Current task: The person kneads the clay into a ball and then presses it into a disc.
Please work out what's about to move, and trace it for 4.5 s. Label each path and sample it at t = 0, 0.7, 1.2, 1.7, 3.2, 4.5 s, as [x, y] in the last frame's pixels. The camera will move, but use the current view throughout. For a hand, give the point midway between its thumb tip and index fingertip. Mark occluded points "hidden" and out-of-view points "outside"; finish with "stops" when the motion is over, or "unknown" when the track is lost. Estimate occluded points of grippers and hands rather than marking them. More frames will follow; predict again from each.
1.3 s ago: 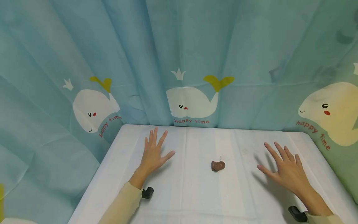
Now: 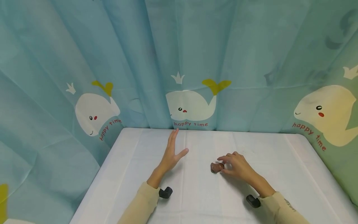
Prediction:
brown lump of clay: [217, 167] [211, 160] [207, 160] [213, 165] [214, 166] [206, 165]
left hand: [182, 139] [196, 135] [204, 133] [210, 137] [210, 143] [200, 136]
right hand: [220, 166] [215, 161] [209, 160] [215, 144] [226, 136] [212, 141]

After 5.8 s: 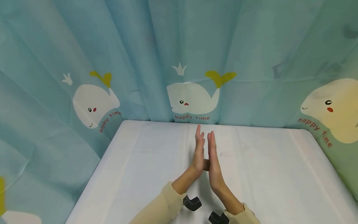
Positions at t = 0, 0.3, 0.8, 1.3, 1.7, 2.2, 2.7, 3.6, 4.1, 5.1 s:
brown lump of clay: [206, 165] [212, 160] [207, 163] [209, 164] [214, 163] [215, 164] [213, 163] [210, 163] [208, 166] [213, 163]
left hand: [200, 131] [207, 134] [202, 132] [203, 128] [207, 133] [207, 135] [208, 137] [205, 130] [204, 130] [207, 134]
right hand: [215, 139] [223, 128] [215, 134] [218, 140] [225, 133] [225, 131] [224, 130] [219, 137] [217, 142] [223, 134]

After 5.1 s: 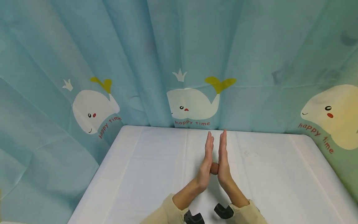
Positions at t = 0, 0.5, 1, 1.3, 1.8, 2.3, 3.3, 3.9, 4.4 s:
right hand: [224, 139] [223, 136] [228, 137] [221, 141] [224, 135] [223, 132] [221, 149] [226, 141] [227, 136]

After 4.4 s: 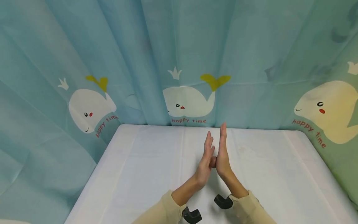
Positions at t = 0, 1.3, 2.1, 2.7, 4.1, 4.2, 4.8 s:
brown lump of clay: [213, 162] [210, 170] [207, 169] [209, 166] [215, 168] stops
right hand: [222, 132] [219, 146] [214, 141] [218, 140] [224, 132] [223, 136] [223, 137]

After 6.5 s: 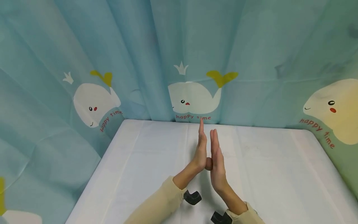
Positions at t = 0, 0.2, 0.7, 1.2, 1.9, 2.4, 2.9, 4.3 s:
brown lump of clay: [209, 164] [215, 164] [211, 165] [212, 165] [212, 165] [217, 164] [215, 164] [212, 166]
left hand: [202, 126] [210, 134] [206, 128] [211, 129] [208, 128] [216, 138] [212, 134] [206, 129]
right hand: [218, 139] [228, 129] [222, 137] [222, 138] [221, 137] [228, 128] [227, 131] [220, 138]

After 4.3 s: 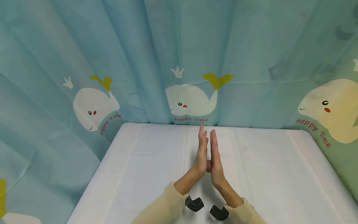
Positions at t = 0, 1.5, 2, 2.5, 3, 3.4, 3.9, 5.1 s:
left hand: [202, 130] [208, 134] [209, 140] [196, 133] [203, 136] [200, 134] [201, 130] [209, 135]
right hand: [216, 138] [221, 138] [224, 127] [212, 143] [218, 135] [213, 139] [215, 143] [223, 132]

